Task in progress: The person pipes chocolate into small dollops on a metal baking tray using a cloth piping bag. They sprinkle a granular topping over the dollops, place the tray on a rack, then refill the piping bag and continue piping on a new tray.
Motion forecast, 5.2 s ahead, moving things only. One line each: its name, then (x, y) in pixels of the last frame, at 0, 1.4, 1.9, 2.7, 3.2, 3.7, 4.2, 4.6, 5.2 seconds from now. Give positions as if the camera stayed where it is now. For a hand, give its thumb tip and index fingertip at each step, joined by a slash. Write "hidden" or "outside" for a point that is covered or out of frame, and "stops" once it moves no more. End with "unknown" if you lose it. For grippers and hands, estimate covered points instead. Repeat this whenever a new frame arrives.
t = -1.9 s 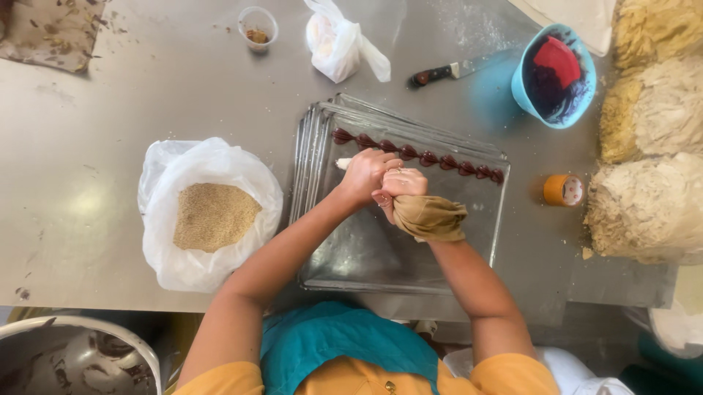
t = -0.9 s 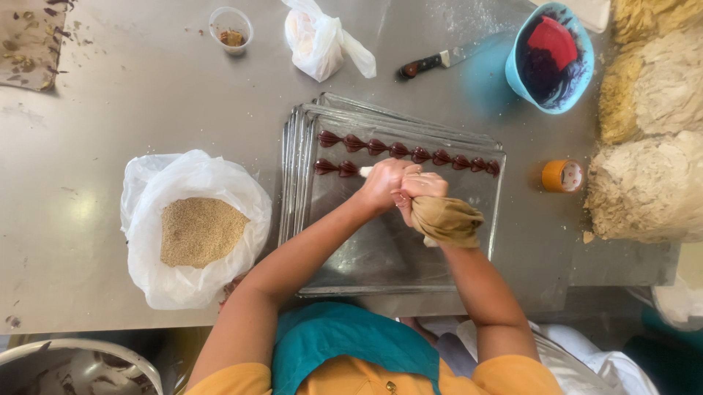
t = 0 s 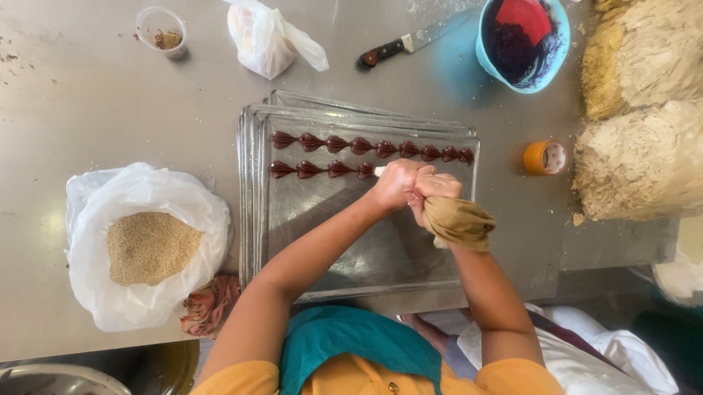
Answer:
tan cloth piping bag: (451, 218) (489, 215) (506, 214) (528, 216) (525, 218) (523, 217) (540, 219) (578, 217) (435, 221)
left hand: (430, 190)/(430, 176) (460, 192)/(458, 183) (475, 185)/(471, 180) (499, 191)/(492, 185) (493, 197)/(491, 188) (487, 195)/(480, 192) (505, 195)/(498, 186) (501, 185)/(504, 163) (298, 258)/(288, 245)
right hand: (407, 187)/(420, 196) (451, 185)/(461, 190) (472, 180)/(481, 188) (497, 181)/(501, 187) (497, 183)/(501, 187) (497, 182)/(502, 186) (511, 184)/(519, 190) (634, 307)/(649, 197) (620, 221)/(595, 210)

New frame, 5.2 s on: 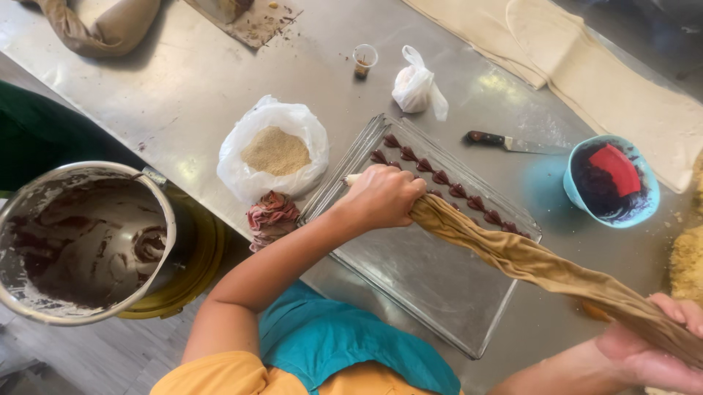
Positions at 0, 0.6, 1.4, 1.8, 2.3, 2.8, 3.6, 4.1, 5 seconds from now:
tan cloth piping bag: (516, 255) (478, 238) (438, 218) (370, 181) (341, 157) (349, 160) (352, 159) (352, 164) (353, 165)
left hand: (408, 211)/(410, 195) (352, 198)/(354, 187) (313, 177)/(317, 165) (268, 151)/(267, 147) (275, 133)/(274, 121) (284, 130)/(282, 113) (268, 102)/(258, 86) (269, 105)/(261, 90) (267, 111)/(261, 99)
right hand: outside/(696, 344) (690, 325)/(647, 313) (604, 278)/(560, 262) (458, 185)/(443, 182) (373, 140)/(377, 135) (393, 147)/(396, 135) (445, 171)/(432, 152) (446, 180)/(434, 162) (440, 175)/(427, 160)

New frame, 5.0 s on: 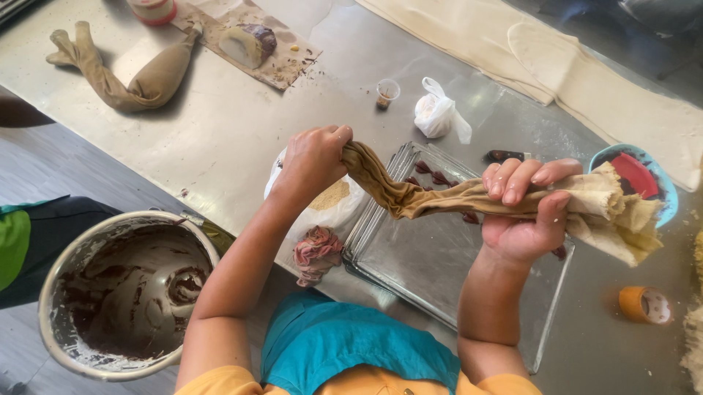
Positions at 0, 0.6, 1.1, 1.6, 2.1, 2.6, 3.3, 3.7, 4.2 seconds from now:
tan cloth piping bag: (450, 199) (451, 201) (450, 202) (453, 203) (457, 205) (455, 204) (456, 203) (458, 205) (461, 218)
left hand: (345, 156)/(342, 145) (346, 157)/(344, 144) (347, 158)/(342, 146) (344, 157)/(344, 145) (351, 158)/(347, 146) (349, 159)/(346, 148) (350, 161)/(345, 148) (350, 161)/(348, 150) (365, 188)/(359, 185)
right hand: (566, 201)/(538, 188) (568, 203)/(541, 190) (566, 204)/(539, 191) (571, 212)/(543, 197) (573, 214)/(544, 199) (563, 207)/(538, 193) (557, 204)/(531, 191) (560, 210)/(535, 195) (546, 217)/(526, 203)

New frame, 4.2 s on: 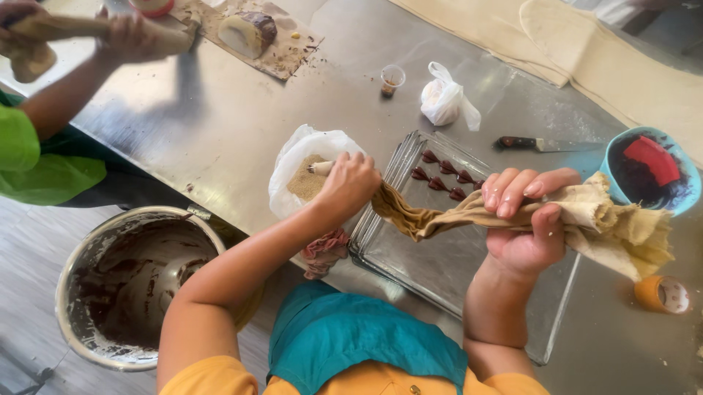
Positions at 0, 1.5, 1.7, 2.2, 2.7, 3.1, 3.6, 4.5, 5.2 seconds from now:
tan cloth piping bag: (467, 213) (385, 201) (396, 208) (538, 223) (550, 248) (550, 256) (471, 278) (481, 273) (500, 224)
crumpled reddish rag: (326, 252) (326, 252) (326, 252) (326, 252) (326, 252) (326, 252) (296, 253) (326, 249) (321, 263)
left hand: (369, 183)/(363, 180) (360, 172)/(374, 151) (365, 188)/(376, 153) (257, 206)/(251, 193) (286, 211)/(276, 215) (329, 255)/(312, 235) (311, 258)/(325, 242) (329, 263)/(338, 240) (282, 197)/(280, 181)
right hand: (554, 213)/(534, 197) (383, 185)/(376, 171) (403, 183)/(399, 174) (573, 208)/(558, 191) (586, 233)/(573, 212) (583, 252)/(572, 229) (493, 268)/(487, 247) (501, 263)/(497, 242) (514, 212)/(502, 196)

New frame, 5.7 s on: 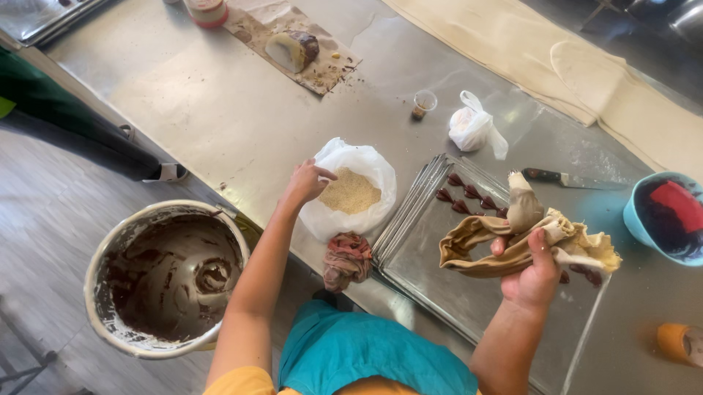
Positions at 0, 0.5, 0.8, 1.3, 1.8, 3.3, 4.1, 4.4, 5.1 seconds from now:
tan cloth piping bag: (521, 244) (515, 248) (526, 259) (537, 264) (499, 242) (448, 262) (499, 249) (497, 242) (514, 254)
large metal mixing bowl with chocolate residue: (167, 279) (167, 279) (167, 279) (167, 279) (167, 279) (167, 279) (190, 265) (180, 257) (123, 212)
left hand: (325, 184)/(335, 177) (324, 170)/(332, 158) (318, 169)/(317, 143) (331, 192)/(326, 163) (224, 335)/(189, 324) (255, 311)/(256, 306) (227, 307)/(231, 306) (210, 308)/(216, 304) (152, 256)/(158, 249)
right hand: (539, 231)/(531, 215) (534, 239)/(527, 226) (549, 249)/(541, 235) (562, 254)/(553, 238) (514, 224)/(501, 210) (460, 252)/(456, 227) (526, 243)/(512, 223) (524, 236)/(509, 220) (547, 254)/(531, 237)

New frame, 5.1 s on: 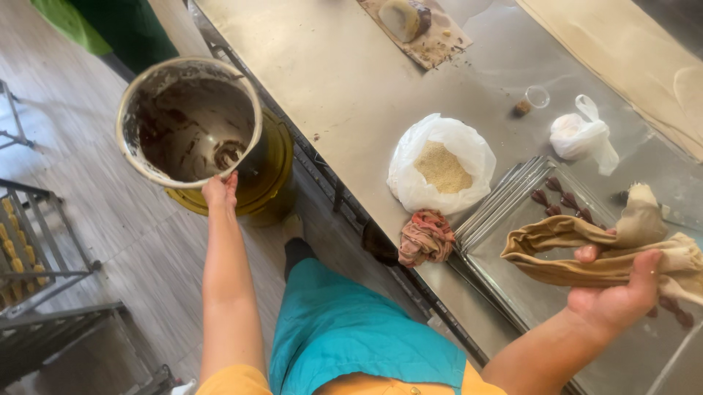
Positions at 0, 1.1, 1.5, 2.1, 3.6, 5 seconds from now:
tan cloth piping bag: (610, 252) (610, 250) (608, 220) (538, 146) (529, 176) (655, 312)
left hand: (216, 170)/(221, 166) (324, 139)/(320, 132) (378, 53)/(378, 36) outside outside (590, 152)/(619, 129)
right hand: (655, 258)/(632, 241) (653, 263)/(640, 249) (643, 229)/(639, 223) (585, 126)/(578, 129) (581, 180)/(566, 170) (691, 332)/(691, 329)

